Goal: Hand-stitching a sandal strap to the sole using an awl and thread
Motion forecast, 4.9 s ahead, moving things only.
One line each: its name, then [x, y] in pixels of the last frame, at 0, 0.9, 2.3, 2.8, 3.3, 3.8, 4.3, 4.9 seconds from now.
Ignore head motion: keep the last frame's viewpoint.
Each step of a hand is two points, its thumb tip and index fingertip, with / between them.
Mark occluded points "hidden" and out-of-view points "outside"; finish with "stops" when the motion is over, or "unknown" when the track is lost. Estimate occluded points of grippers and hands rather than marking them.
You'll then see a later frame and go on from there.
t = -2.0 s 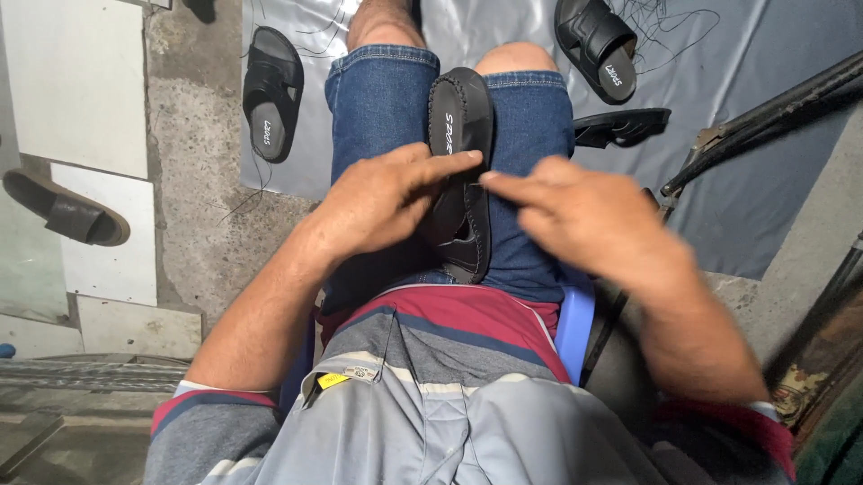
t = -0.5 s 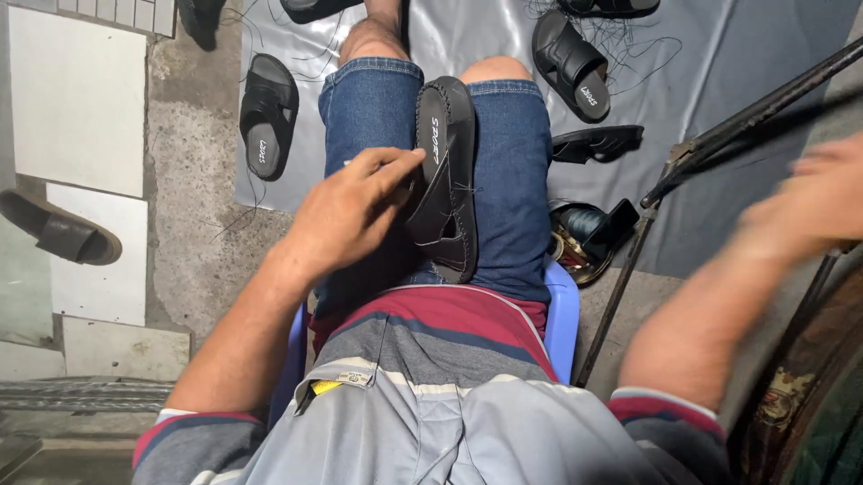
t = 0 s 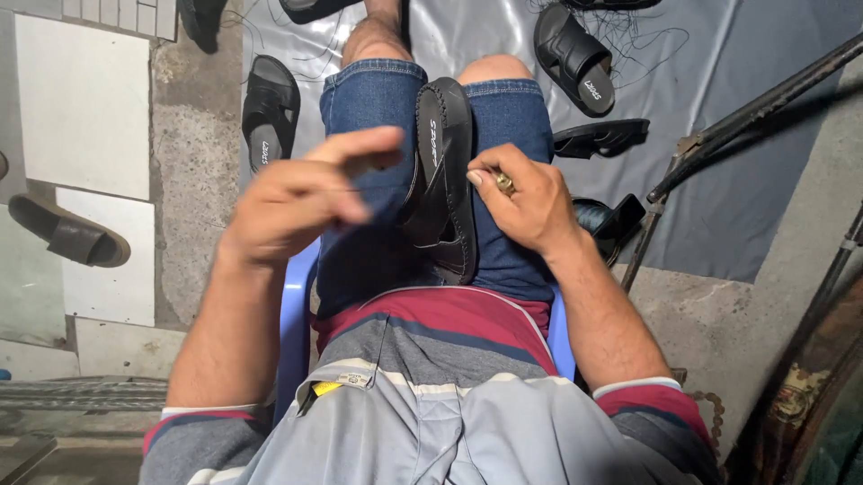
brass-handled stitching awl: [500, 179] [505, 198] [456, 175] [470, 177] [486, 179] [502, 181] [547, 179] [496, 187]
thin black stitching thread: hidden [285, 161] [406, 190] [434, 171] [441, 176] [448, 181] [456, 187] hidden
left hand: [344, 194]/[365, 215] [288, 137]/[295, 154] [388, 197]/[395, 189] [422, 178]/[426, 158] [430, 182]/[453, 152] [449, 181]/[452, 175] [438, 215]/[440, 207] [394, 191]/[399, 196]
right hand: [473, 175]/[470, 168] [490, 206]/[476, 181] [463, 184]/[454, 172] [463, 184]/[452, 170] [543, 175]/[513, 143] [467, 184]/[464, 176] [531, 180]/[527, 180] [477, 180]/[470, 171]

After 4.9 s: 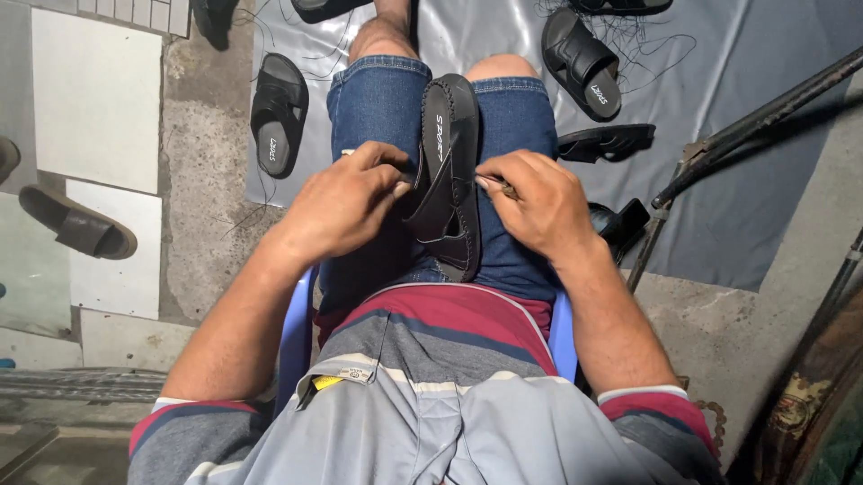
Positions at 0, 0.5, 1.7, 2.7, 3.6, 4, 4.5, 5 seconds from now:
thin black stitching thread: hidden hidden hidden hidden [417, 184] [438, 168] [442, 170] [446, 171]
left hand: [402, 187]/[407, 192] [425, 189]/[440, 162] [436, 188]/[435, 179] [459, 202]/[465, 183] [387, 195]/[393, 189] [424, 177]/[431, 159] [415, 182]/[460, 147] [459, 185]/[466, 175]
right hand: [484, 179]/[476, 170] [477, 175]/[468, 170] [491, 176]/[466, 167] [487, 181]/[465, 165] [469, 179]/[458, 170] [470, 180]/[460, 170] [560, 175]/[517, 142] [486, 189]/[475, 162]

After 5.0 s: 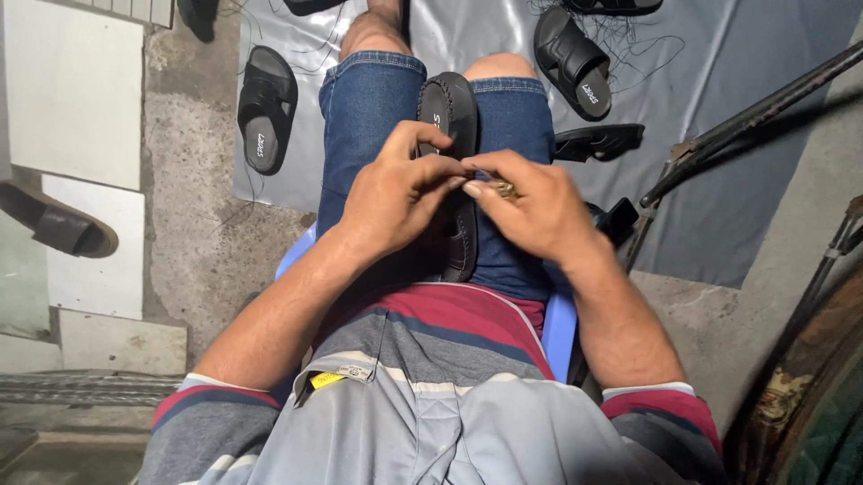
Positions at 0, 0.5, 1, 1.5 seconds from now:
brass-handled stitching awl: [499, 186] [479, 199] [777, 167] [508, 162]
thin black stitching thread: [442, 169] [446, 170] [460, 183] hidden
left hand: [455, 184]/[463, 174] [437, 207]/[445, 200] [413, 196]/[427, 165] [356, 181]/[373, 199]
right hand: [482, 188]/[472, 161] [467, 198]/[473, 190] [825, 139]/[819, 134] [490, 151]/[490, 144]

